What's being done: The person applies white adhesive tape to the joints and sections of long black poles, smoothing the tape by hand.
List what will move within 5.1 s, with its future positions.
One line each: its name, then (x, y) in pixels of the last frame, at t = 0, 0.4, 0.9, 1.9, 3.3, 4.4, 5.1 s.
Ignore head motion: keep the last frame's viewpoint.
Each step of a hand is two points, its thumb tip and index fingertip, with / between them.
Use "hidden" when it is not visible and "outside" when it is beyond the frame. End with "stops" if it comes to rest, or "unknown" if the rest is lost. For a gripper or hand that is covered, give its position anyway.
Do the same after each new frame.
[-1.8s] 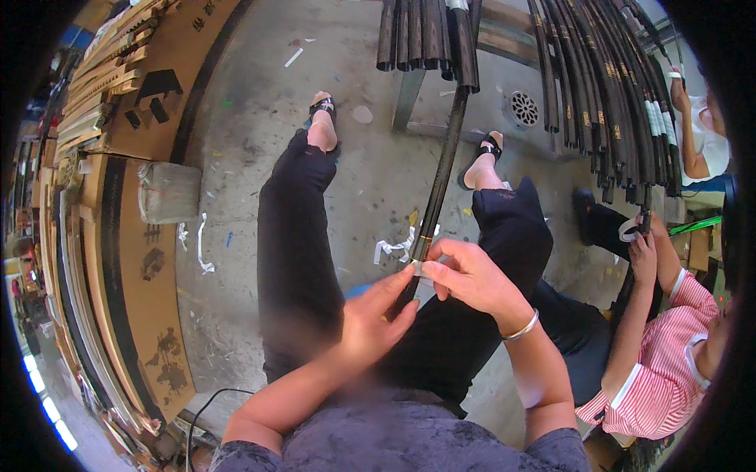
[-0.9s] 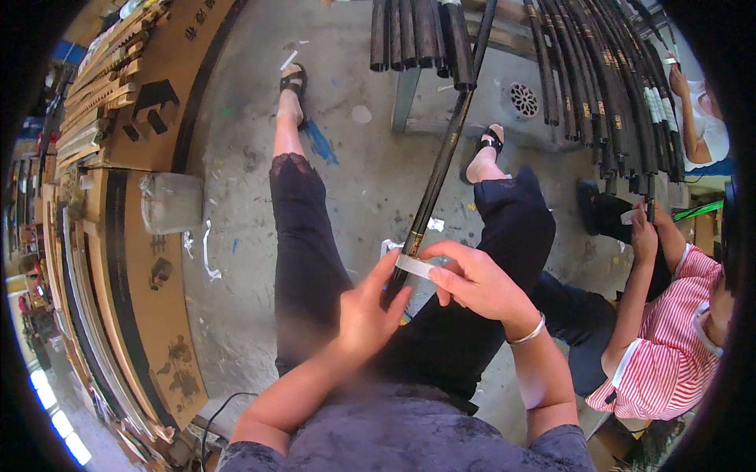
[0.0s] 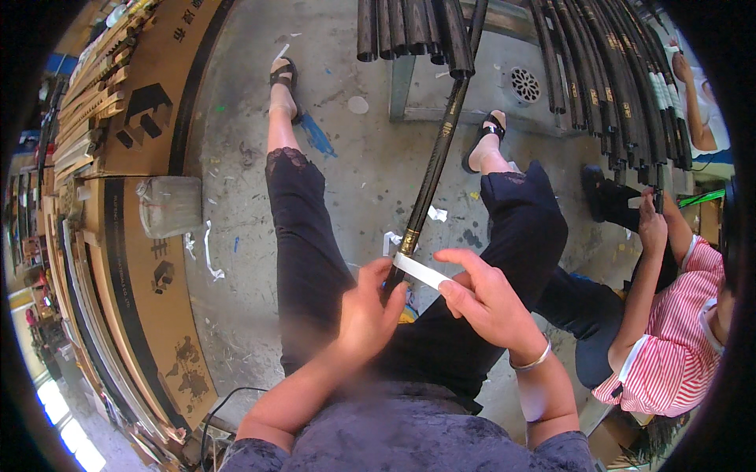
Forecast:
long black pole with gold lettering: (436, 163) (437, 165) (444, 167) (446, 167) stops
roll of white tape: (455, 289) (456, 289) (460, 304) (467, 298) (460, 295) stops
left hand: (402, 288)/(387, 260) (400, 285)/(389, 265) (403, 287)/(396, 250) (404, 289)/(391, 258) (399, 287)/(389, 268) (406, 292)/(401, 283) (405, 289)/(397, 266)
right hand: (444, 287)/(443, 260) (445, 289)/(444, 261) (440, 305)/(443, 266) (448, 300)/(451, 261) (444, 297)/(447, 262) (440, 296)/(445, 262) (439, 293)/(443, 259)

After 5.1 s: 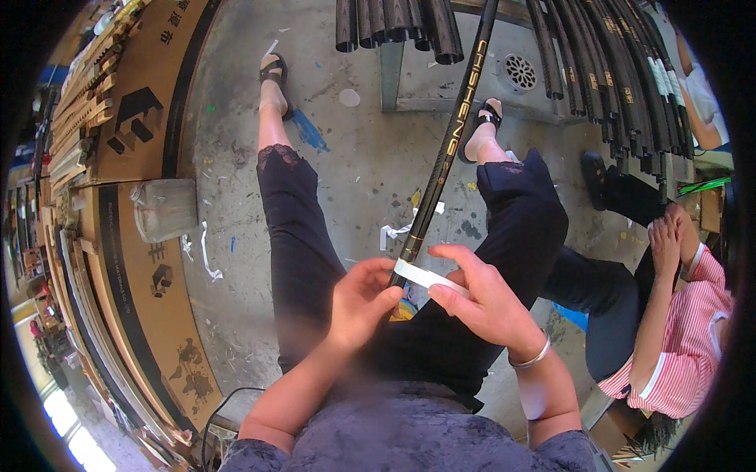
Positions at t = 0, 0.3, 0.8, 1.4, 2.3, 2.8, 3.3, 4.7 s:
roll of white tape: (452, 290) (452, 289) (449, 289) (443, 286) (434, 279) (422, 274) (395, 260) (398, 263)
left hand: (400, 287)/(392, 264) (398, 287)/(391, 265) (393, 288)/(389, 266) (407, 299)/(393, 270) (398, 294)/(397, 275) (393, 292)/(388, 269) (406, 308)/(397, 275) (407, 305)/(406, 287)
right hand: (434, 292)/(438, 256) (434, 291)/(438, 255) (431, 291)/(435, 256) (426, 288)/(430, 255) (419, 277)/(421, 254) (414, 272)/(413, 259) (403, 265)/(397, 255) (413, 268)/(402, 258)

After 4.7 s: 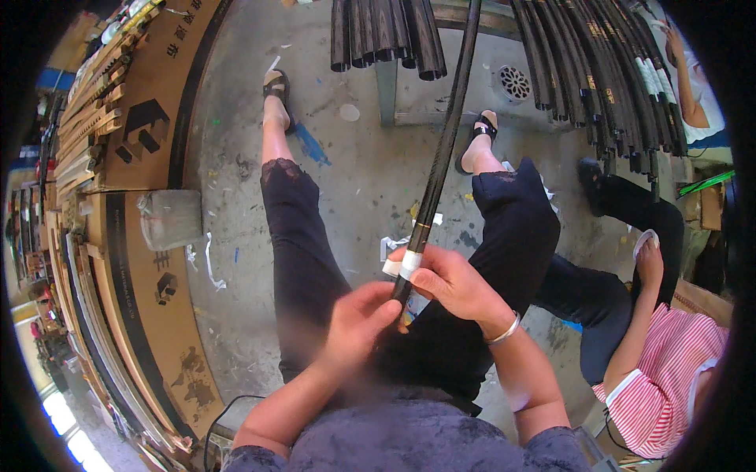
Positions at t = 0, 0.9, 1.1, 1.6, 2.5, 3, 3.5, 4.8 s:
roll of white tape: (393, 268) (390, 272) (393, 270) (403, 263) (402, 262) (437, 282) (453, 299) hidden
left hand: (402, 307)/(402, 291) (407, 315)/(406, 292) (405, 310)/(407, 291) (418, 310)/(417, 286) (417, 299)/(405, 260) (414, 296)/(399, 262) (413, 286)/(393, 259) (387, 297)/(397, 265)
right hand: (407, 272)/(398, 263) (404, 276)/(393, 263) (407, 276)/(397, 262) (416, 271)/(406, 258) (414, 268)/(405, 254) (427, 282)/(421, 271) (441, 298)/(434, 291) (413, 282)/(405, 283)

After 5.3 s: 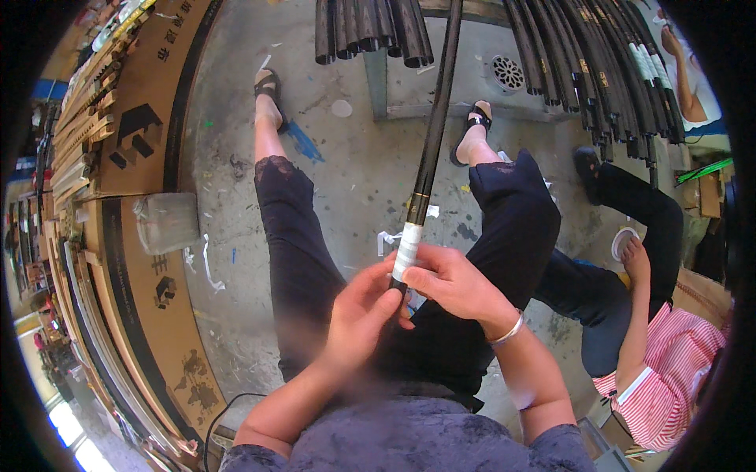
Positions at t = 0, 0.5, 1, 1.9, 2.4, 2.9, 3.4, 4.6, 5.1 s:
long black pole with gold lettering: (429, 163) (424, 164) (418, 166) (420, 168) (419, 170) (439, 181) (420, 77) outside outside
roll of white tape: hidden hidden hidden hidden hidden hidden (419, 266) (372, 258) (369, 256)
left hand: (406, 303)/(397, 257) (405, 298)/(398, 259) (394, 298)/(387, 259) (381, 290)/(384, 263) (408, 286)/(395, 269) (397, 285)/(395, 262) (353, 242)/(398, 201) outside outside
right hand: (403, 272)/(393, 267) (398, 273)/(392, 265) (402, 278)/(396, 265) (402, 280)/(400, 268) (397, 278)/(396, 258) (420, 278)/(417, 244) (421, 260)/(412, 229) (371, 259)/(369, 225) (370, 260)/(368, 225)

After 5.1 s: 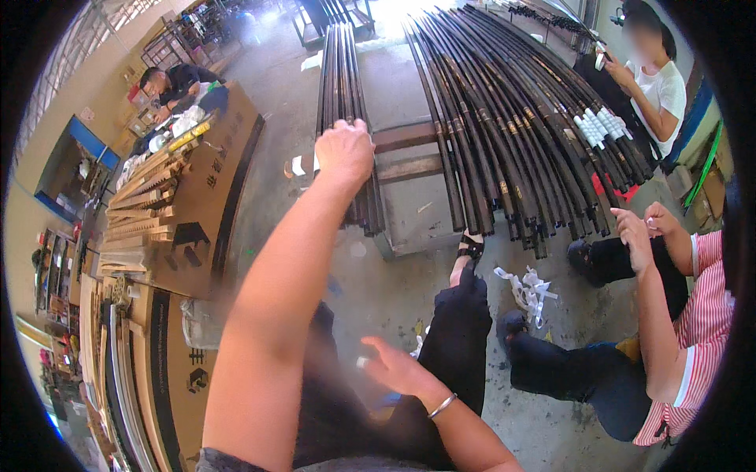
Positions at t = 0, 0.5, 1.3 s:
long black pole with gold lettering: (344, 116) (327, 132) (327, 132)
left hand: (367, 144)/(356, 136) (412, 281)/(428, 253) (407, 411)/(458, 404)
right hand: (366, 365)/(367, 341) (364, 364)/(368, 342) (379, 362)/(383, 340)

